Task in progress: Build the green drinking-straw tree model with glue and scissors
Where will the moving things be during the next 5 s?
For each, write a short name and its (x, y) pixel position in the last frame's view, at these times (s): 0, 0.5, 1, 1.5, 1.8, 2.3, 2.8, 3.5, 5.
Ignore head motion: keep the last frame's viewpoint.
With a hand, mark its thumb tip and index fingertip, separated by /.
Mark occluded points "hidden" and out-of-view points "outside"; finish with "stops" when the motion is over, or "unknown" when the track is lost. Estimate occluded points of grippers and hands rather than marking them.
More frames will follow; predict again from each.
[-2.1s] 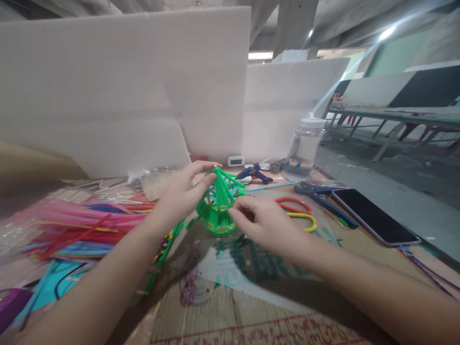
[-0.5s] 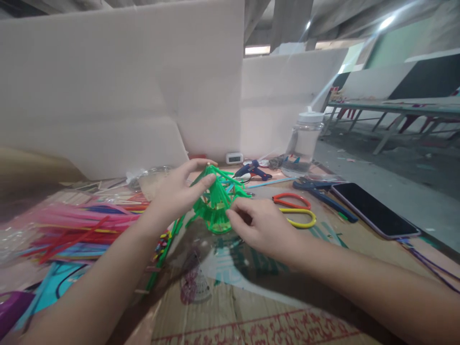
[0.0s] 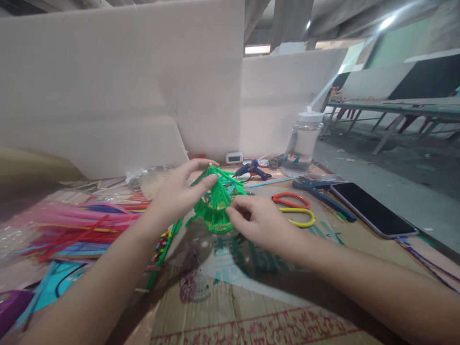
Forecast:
blue hot glue gun: (251, 170) (251, 170) (251, 170) (251, 170) (251, 170) (251, 170) (251, 170) (251, 170) (268, 176)
left hand: (217, 175)/(217, 167) (220, 179)/(218, 169) (217, 174)/(219, 168) (220, 180)/(218, 169) (219, 179)/(218, 168) (216, 176)/(219, 166) (220, 182)/(218, 189) (208, 171)/(204, 170) (209, 169)/(210, 169)
right hand: (229, 211)/(237, 223) (228, 209)/(234, 221) (225, 210)/(230, 220) (225, 210)/(229, 220) (222, 213)/(228, 221) (224, 214)/(236, 225) (221, 218)/(234, 227) (258, 176)/(260, 166) (252, 189)/(255, 192)

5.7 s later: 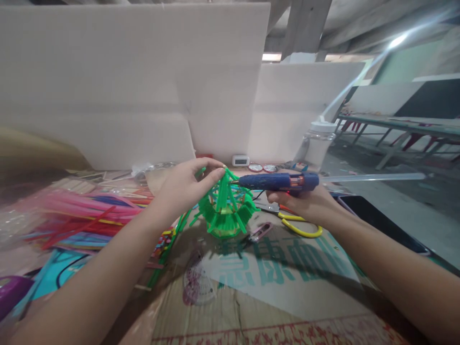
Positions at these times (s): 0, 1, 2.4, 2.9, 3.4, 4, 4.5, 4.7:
blue hot glue gun: (278, 183) (278, 185) (277, 186) (275, 190) (275, 195) stops
right hand: (263, 194)/(266, 191) (264, 194)/(268, 191) (260, 200)/(252, 182) (259, 205)/(249, 182) (262, 212)/(263, 202) (263, 212)/(262, 204) (263, 214)/(260, 199) (262, 214)/(254, 198)

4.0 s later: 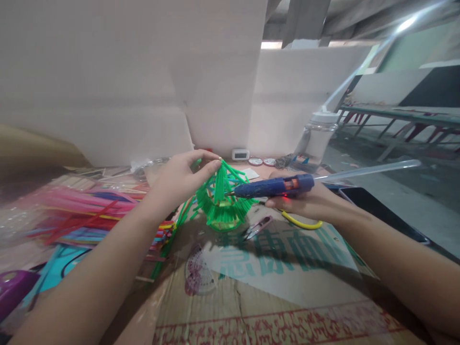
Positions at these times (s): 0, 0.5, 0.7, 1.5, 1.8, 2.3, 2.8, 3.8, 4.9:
right hand: (263, 204)/(262, 197) (263, 206)/(260, 192) (262, 206)/(254, 191) (260, 205)/(269, 197) (262, 204)/(256, 186) (263, 205)/(253, 185) (262, 204)/(252, 188) (262, 205)/(252, 189) (262, 201)/(253, 181)

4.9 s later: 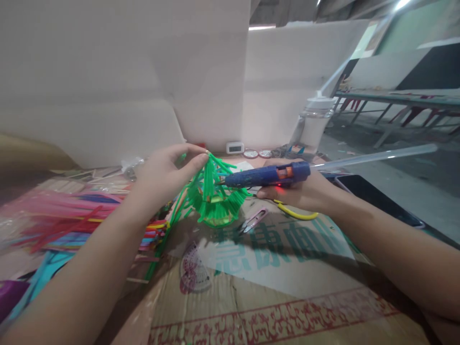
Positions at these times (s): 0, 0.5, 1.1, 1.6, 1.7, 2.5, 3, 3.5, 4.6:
right hand: (254, 195)/(244, 174) (253, 197)/(250, 187) (251, 193)/(245, 175) (251, 191)/(242, 168) (251, 191)/(242, 169) (252, 185)/(248, 168) (253, 184)/(243, 165) (251, 184)/(242, 165) (252, 190)/(238, 163)

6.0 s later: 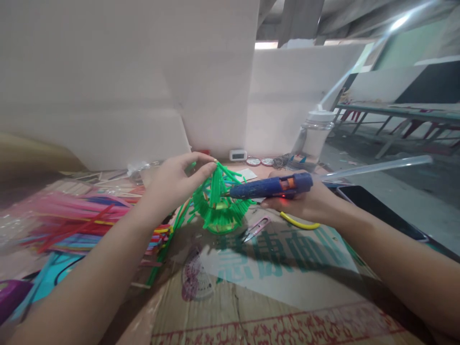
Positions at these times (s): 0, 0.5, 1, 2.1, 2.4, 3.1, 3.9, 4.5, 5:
blue hot glue gun: (272, 188) (286, 151) (254, 165) stops
right hand: (259, 206)/(243, 181) (275, 162)/(270, 169) (253, 169)/(255, 166) (233, 200)/(238, 217) (231, 199)/(238, 202) (225, 208)/(232, 221) (222, 203)/(228, 216) (221, 208)/(223, 222) (224, 222)/(231, 204)

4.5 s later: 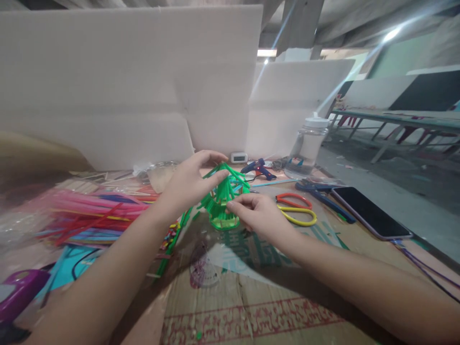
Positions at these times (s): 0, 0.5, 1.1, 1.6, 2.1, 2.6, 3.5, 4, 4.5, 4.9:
left hand: (226, 171)/(227, 161) (226, 168)/(228, 162) (205, 156)/(207, 167) (209, 159)/(215, 158) (232, 177)/(231, 159) (230, 173)/(231, 160) (204, 147)/(207, 158) (209, 158)/(204, 165) (222, 162)/(223, 159) (225, 167)/(224, 162)
right hand: (227, 204)/(228, 216) (231, 215)/(236, 200) (237, 199)/(242, 194) (228, 211)/(232, 191) (230, 207)/(230, 193) (232, 209)/(231, 199) (229, 212)/(228, 200) (251, 179)/(249, 178) (234, 178)/(231, 179) (271, 150)/(272, 157)

